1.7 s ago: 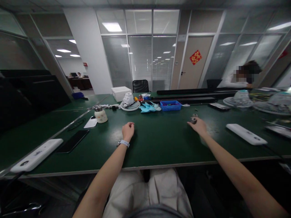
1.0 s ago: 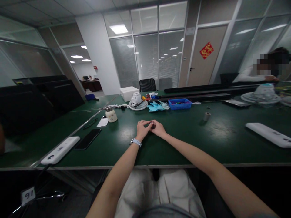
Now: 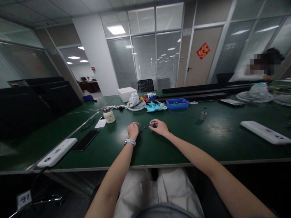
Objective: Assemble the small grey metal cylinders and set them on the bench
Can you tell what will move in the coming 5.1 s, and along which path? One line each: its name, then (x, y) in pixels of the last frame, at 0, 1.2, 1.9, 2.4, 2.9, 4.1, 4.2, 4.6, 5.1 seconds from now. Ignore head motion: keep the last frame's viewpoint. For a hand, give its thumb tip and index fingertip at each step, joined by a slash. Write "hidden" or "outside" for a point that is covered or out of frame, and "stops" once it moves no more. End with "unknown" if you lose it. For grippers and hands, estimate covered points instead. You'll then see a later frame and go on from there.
small grey metal cylinder: (153, 124) (207, 119) stops
small grey metal cylinder: (203, 116) (203, 116) (203, 116) (203, 116) (203, 116) hidden hidden (196, 112) (153, 123)
left hand: (135, 125)/(139, 125) (135, 127)/(139, 128) (136, 128)/(139, 129) (136, 128)/(139, 128) (136, 128)/(140, 128) (136, 128)/(140, 128) (136, 128)/(140, 129) (137, 128)/(140, 128) (147, 123)/(147, 121)
right hand: (151, 127)/(152, 122) (150, 126)/(152, 121) (140, 129)/(140, 127) (147, 126)/(148, 126) (209, 113)/(209, 113) (203, 112)/(210, 111) (200, 113)/(208, 111) (190, 113)/(195, 113) (149, 125)/(150, 123)

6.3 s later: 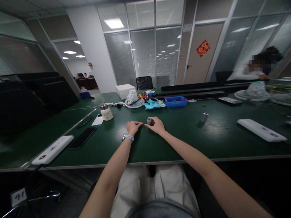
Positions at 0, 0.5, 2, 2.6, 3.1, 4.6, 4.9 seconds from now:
small grey metal cylinder: (205, 117) (205, 117) (205, 117) (205, 117) (205, 117) (157, 117) (148, 122)
small grey metal cylinder: (151, 122) (167, 118) (208, 121) stops
left hand: (142, 123)/(140, 123) (132, 122)/(136, 120) (130, 124)/(134, 123) (131, 125)/(135, 124) (131, 124)/(135, 124) (139, 121)/(141, 120) (145, 120)/(144, 119)
right hand: (146, 125)/(148, 118) (164, 120)/(165, 115) (147, 123)/(148, 123) (210, 116)/(210, 114) (210, 117)/(210, 114) (154, 116)/(157, 108) (145, 123)/(146, 112)

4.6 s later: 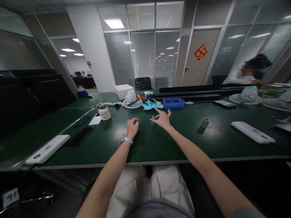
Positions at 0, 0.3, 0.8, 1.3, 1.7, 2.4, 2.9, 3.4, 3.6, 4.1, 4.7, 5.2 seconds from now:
small grey metal cylinder: (156, 118) (147, 123) (147, 122) (148, 123) (174, 111) (200, 118) stops
tiny dark metal insert: hidden hidden hidden (139, 127) (139, 127) (139, 127) (138, 127) (170, 108) hidden hidden hidden hidden
left hand: (137, 121)/(140, 121) (143, 121)/(143, 119) (138, 120)/(137, 120) (132, 119)/(131, 120) (132, 119)/(131, 121) stops
right hand: (153, 117)/(156, 109) (143, 123)/(145, 113) (144, 125)/(147, 115) (144, 125)/(145, 119) (172, 113)/(174, 111) (171, 114)/(173, 109) (138, 126)/(138, 126) (173, 108)/(171, 108) (201, 107)/(201, 109) (201, 113)/(203, 114) (202, 113)/(203, 114) (198, 123)/(203, 119)

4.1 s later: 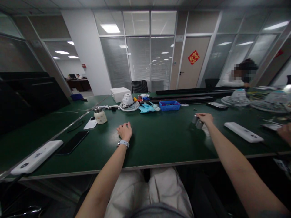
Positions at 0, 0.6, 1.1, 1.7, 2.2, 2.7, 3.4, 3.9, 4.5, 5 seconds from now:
small grey metal cylinder: (199, 124) (199, 124) (201, 123) (145, 127) (143, 128) (143, 126) (201, 122) (200, 124) stops
left hand: (129, 123)/(128, 125) (129, 123)/(128, 125) (130, 123)/(129, 125) (143, 125)/(142, 123) (139, 121)/(139, 122) (134, 125)/(134, 126) (131, 123)/(133, 125) (125, 125)/(127, 124) (117, 126)/(121, 126) (117, 127)/(120, 126)
right hand: (196, 115)/(198, 115) (197, 115)/(198, 116) (194, 124)/(198, 120) (141, 131)/(142, 120) (140, 132)/(142, 124) (139, 131)/(141, 124) (197, 123)/(204, 120) (140, 130)/(142, 127) (193, 114)/(194, 113) (202, 120)/(203, 119)

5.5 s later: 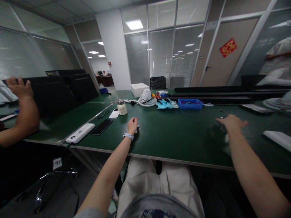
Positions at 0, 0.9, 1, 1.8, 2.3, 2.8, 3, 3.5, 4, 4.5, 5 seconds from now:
small grey metal cylinder: (200, 122) (165, 122) (164, 124) (163, 123) (185, 118) (205, 120) (215, 120) stops
left hand: (136, 119)/(138, 119) (161, 120)/(159, 118) (163, 119)/(161, 118) (132, 116)/(133, 116) (136, 118)/(138, 117) (137, 118)/(139, 118) stops
right hand: (216, 118)/(224, 116) (159, 125)/(162, 115) (159, 128)/(162, 118) (159, 129)/(162, 121) (181, 121)/(185, 118) (208, 118)/(219, 113) (175, 116)/(176, 111) (156, 122)/(156, 122) (219, 117)/(221, 117) (216, 116)/(218, 117) unknown

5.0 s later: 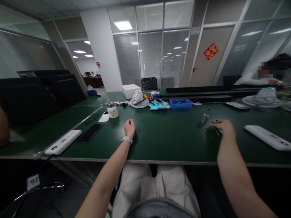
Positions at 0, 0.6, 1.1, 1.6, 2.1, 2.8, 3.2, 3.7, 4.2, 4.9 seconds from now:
small grey metal cylinder: hidden (153, 120) (149, 126) (148, 124) (150, 123) (209, 121) stops
tiny dark metal insert: hidden hidden hidden hidden (140, 126) (140, 126) (140, 126) (148, 125) hidden hidden
left hand: (131, 121)/(134, 121) (134, 120)/(136, 120) (147, 121)/(147, 120) (141, 123)/(140, 123) (126, 121)/(130, 120) stops

